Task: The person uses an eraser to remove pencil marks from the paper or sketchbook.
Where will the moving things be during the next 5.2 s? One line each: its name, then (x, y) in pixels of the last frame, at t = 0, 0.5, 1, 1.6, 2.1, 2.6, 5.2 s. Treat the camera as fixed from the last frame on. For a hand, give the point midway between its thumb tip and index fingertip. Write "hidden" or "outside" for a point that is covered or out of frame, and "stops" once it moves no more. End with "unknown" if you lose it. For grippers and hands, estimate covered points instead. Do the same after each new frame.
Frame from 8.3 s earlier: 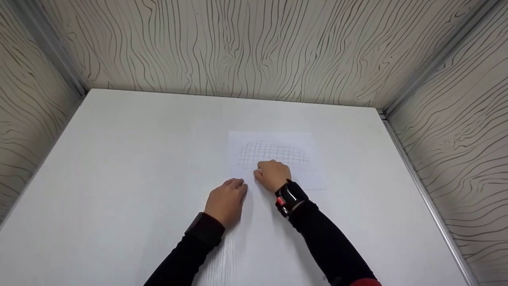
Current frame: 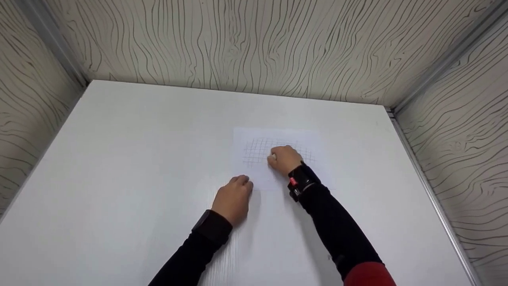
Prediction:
small white eraser: (273, 156) (277, 158) (270, 161) (294, 160) (290, 163) (292, 166) (270, 160)
right hand: (274, 170) (279, 170) (278, 173) (300, 172) (301, 173) (299, 176) (278, 171)

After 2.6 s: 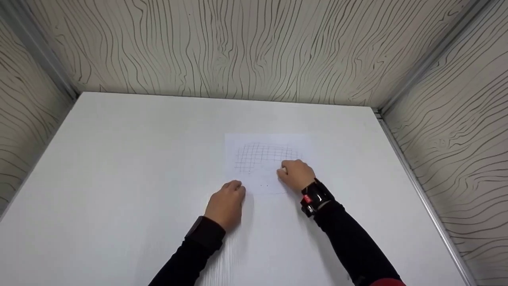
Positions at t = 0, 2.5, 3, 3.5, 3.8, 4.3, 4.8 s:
small white eraser: (283, 169) (262, 164) (255, 165) (247, 169) (261, 157) stops
right hand: (291, 179) (270, 175) (262, 175) (257, 177) (266, 167) stops

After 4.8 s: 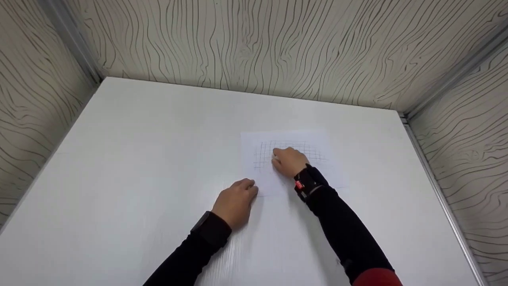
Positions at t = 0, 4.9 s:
small white eraser: (275, 157) (259, 154)
right hand: (282, 169) (266, 166)

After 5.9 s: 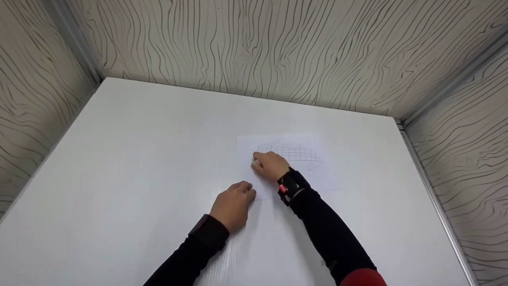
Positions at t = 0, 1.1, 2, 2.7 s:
small white eraser: (256, 162) hidden (276, 153) (278, 168)
white paper with pencil grid: (286, 163) (287, 164) (287, 166) (284, 175)

